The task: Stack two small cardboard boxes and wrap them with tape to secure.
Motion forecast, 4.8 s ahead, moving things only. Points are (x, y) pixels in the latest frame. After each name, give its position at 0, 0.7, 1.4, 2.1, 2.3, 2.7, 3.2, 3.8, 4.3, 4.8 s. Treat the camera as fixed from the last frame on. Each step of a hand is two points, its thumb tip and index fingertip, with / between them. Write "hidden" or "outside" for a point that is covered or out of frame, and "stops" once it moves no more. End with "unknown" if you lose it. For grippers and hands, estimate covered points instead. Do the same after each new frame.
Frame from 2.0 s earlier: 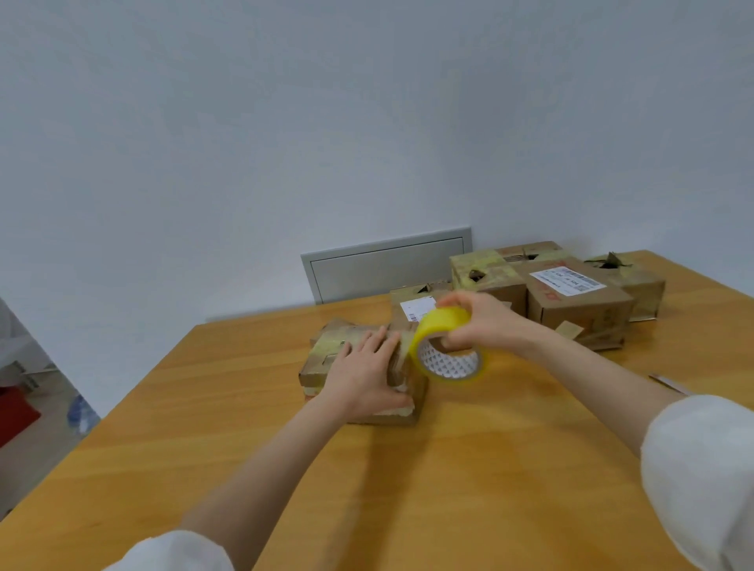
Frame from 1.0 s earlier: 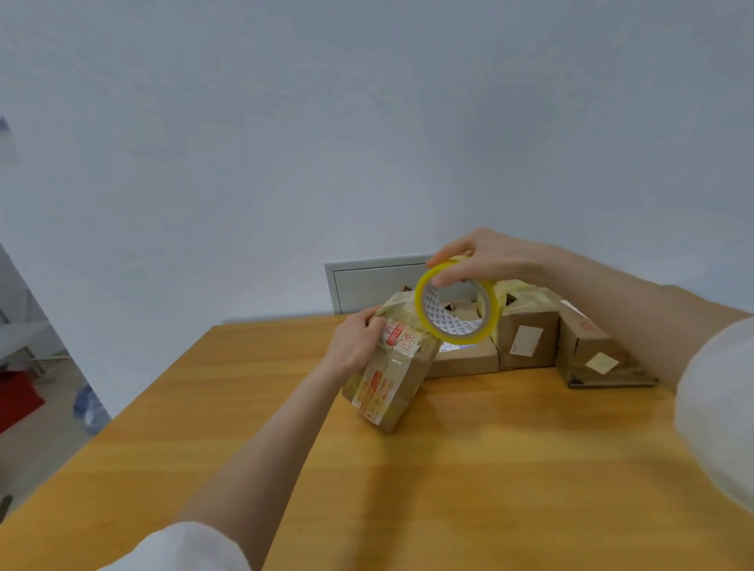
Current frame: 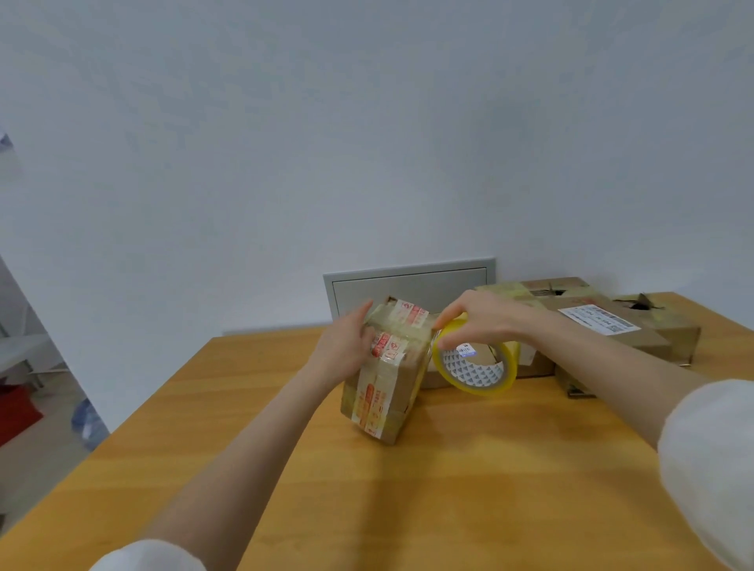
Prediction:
stacked pair of small cardboard boxes: (388, 370) (388, 373) (405, 388) (377, 398) (378, 398) (374, 403) (360, 415) (367, 417) (399, 397) (380, 401)
yellow tape roll: (475, 357) (473, 360) (413, 303) (464, 377) (481, 393) (483, 418) (464, 411) (462, 416) (441, 309) (395, 316)
left hand: (372, 323)/(371, 296) (423, 333)/(427, 309) (381, 341)/(382, 341) (340, 369)/(341, 383) (338, 371)/(339, 384) (331, 379)/(336, 390) (412, 402)/(400, 363) (422, 435)/(427, 354) (426, 362)/(420, 310) (361, 342)/(383, 335)
right hand: (432, 346)/(429, 331) (438, 353)/(425, 328) (406, 298)/(400, 259) (446, 348)/(437, 337) (449, 368)/(437, 364) (443, 400)/(428, 392) (426, 401)/(411, 385) (451, 407)/(414, 377) (418, 293)/(414, 261) (394, 314)/(386, 268)

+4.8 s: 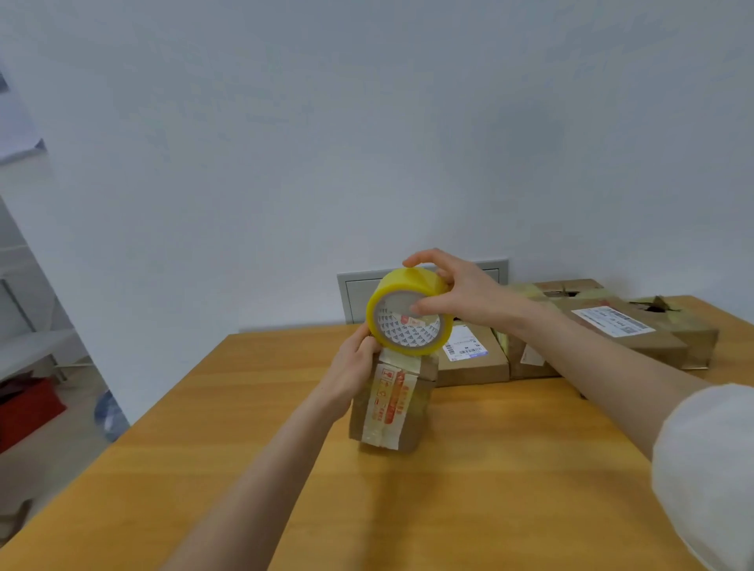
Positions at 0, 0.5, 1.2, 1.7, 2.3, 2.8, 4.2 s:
stacked pair of small cardboard boxes: (394, 394) (398, 383) (390, 392) (392, 388) (409, 395) (392, 394) (386, 404)
yellow tape roll: (409, 312) (479, 337) (459, 367) (456, 372) (403, 329) (483, 362) (486, 411)
left hand: (375, 337)/(397, 331) (372, 335)/(393, 314) (412, 354)/(390, 315) (416, 380)/(392, 314) (376, 363)/(377, 344) (355, 375)/(360, 371) (428, 388)/(418, 356)
right hand: (408, 310)/(401, 265) (448, 314)/(435, 297) (442, 356)/(417, 332) (444, 360)/(418, 332) (398, 322)/(384, 285) (460, 335)/(449, 323) (450, 401)/(437, 382)

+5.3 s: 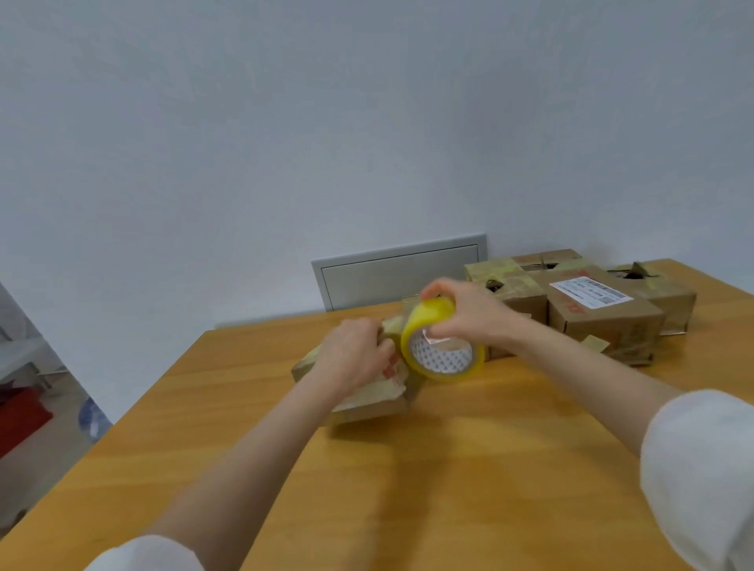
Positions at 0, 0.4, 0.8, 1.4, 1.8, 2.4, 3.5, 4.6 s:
stacked pair of small cardboard boxes: (353, 374) (363, 374) (365, 371) (360, 365) (347, 372) (350, 375) (371, 389) (371, 386)
yellow tape roll: (443, 340) (389, 293) (420, 310) (440, 343) (430, 358) (433, 361) (374, 325) (467, 392)
left hand: (388, 335)/(379, 346) (343, 315)/(351, 336) (346, 318)/(356, 333) (324, 318)/(334, 331) (333, 318)/(327, 290) (388, 342)/(375, 305) (338, 349)/(340, 334) (331, 350)/(322, 317)
right hand: (427, 334)/(415, 298) (369, 281)/(367, 243) (381, 288)/(381, 272) (394, 318)/(392, 316) (389, 350)/(382, 321) (398, 355)/(389, 320) (358, 317)/(352, 273) (427, 384)/(415, 377)

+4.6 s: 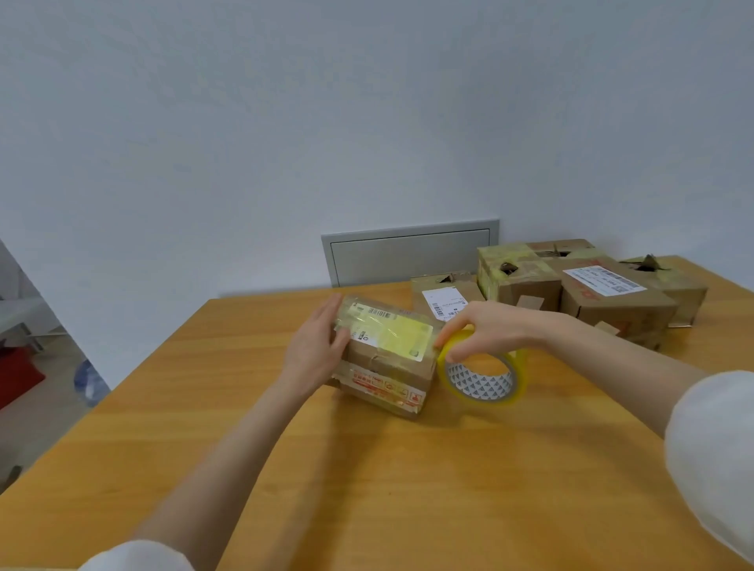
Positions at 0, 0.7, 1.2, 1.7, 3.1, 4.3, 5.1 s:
stacked pair of small cardboard boxes: (384, 357) (375, 365) (380, 364) (396, 345) (402, 349) (399, 354) (386, 359)
yellow tape roll: (481, 366) (473, 370) (478, 355) (409, 262) (467, 351) (441, 290) (498, 330)
left hand: (347, 319)/(338, 286) (423, 356)/(423, 324) (438, 363)/(424, 319) (378, 289)/(393, 309) (424, 328)/(412, 279) (361, 325)/(366, 311) (341, 338)/(346, 324)
right hand: (442, 357)/(429, 350) (436, 363)/(417, 344) (477, 360)/(465, 307) (393, 245)/(389, 210) (428, 336)/(420, 310) (411, 282)/(398, 250) (458, 319)/(447, 305)

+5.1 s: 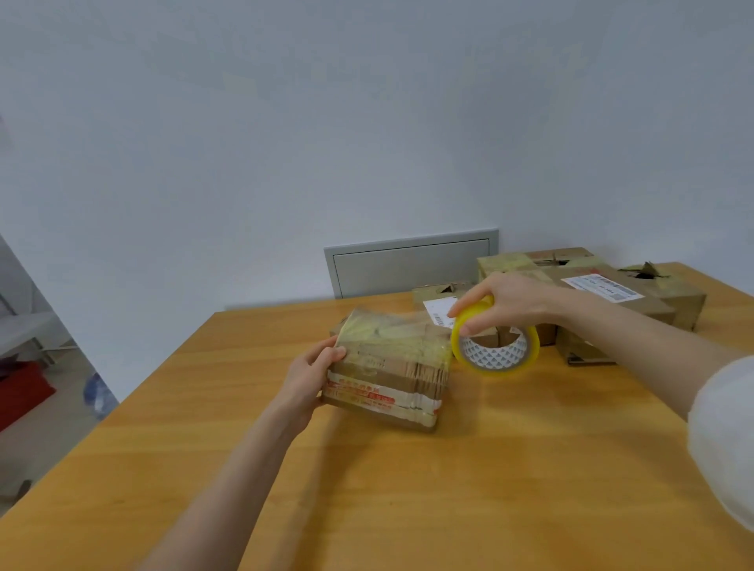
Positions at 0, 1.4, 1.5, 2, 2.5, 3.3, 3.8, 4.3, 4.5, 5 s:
stacked pair of small cardboard boxes: (386, 370) (385, 381) (382, 380) (380, 377) (376, 378) (337, 384) stops
yellow tape roll: (495, 339) (475, 368) (475, 368) (473, 365) (514, 381) (476, 366) (484, 359) (487, 404) (485, 395) (485, 395)
left hand: (342, 349)/(347, 336) (384, 353)/(366, 324) (406, 356)/(389, 325) (437, 375)/(429, 321) (429, 381)/(422, 325) (386, 375)/(397, 329) (381, 376)/(393, 329) (455, 374)/(454, 331) (521, 372)/(524, 336) (688, 429)/(691, 391)
right hand: (455, 329)/(444, 316) (431, 353)/(425, 346) (432, 356)/(426, 348) (456, 349)/(446, 321) (474, 364)/(463, 351) (444, 356)/(448, 333) (455, 360)/(452, 331) (457, 382)/(459, 378) (555, 374)/(546, 353) (718, 426)/(713, 405)

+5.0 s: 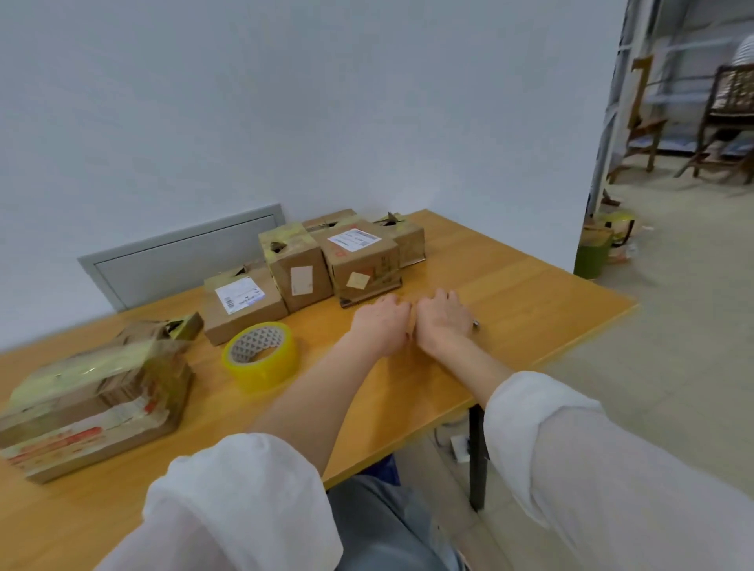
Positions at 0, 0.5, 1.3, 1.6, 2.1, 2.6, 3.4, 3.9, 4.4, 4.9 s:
stacked pair of small cardboard boxes: (97, 409) (97, 409) (97, 409) (97, 409) (97, 409) (97, 409) (86, 404) (79, 401) stops
metal utility knife: (459, 320) (385, 316) (189, 325) (187, 320) (190, 313) (185, 312) (182, 311) (186, 324) (169, 315) (199, 318)
left hand: (404, 327)/(407, 300) (343, 314)/(344, 297) (173, 314)/(180, 321) (161, 313)/(176, 313) (140, 326)/(156, 311) (133, 323)/(152, 310) (153, 363)/(141, 330) (166, 357)/(141, 321) (146, 314)/(167, 307) (114, 293)/(123, 304)
right hand: (422, 318)/(422, 305) (396, 313)/(392, 302) (186, 329)/(167, 338) (188, 323)/(170, 332) (194, 313)/(182, 331) (183, 303)/(192, 335) (190, 322)/(172, 335) (192, 327)/(178, 347) (177, 320)/(168, 344) (186, 303)/(190, 325)

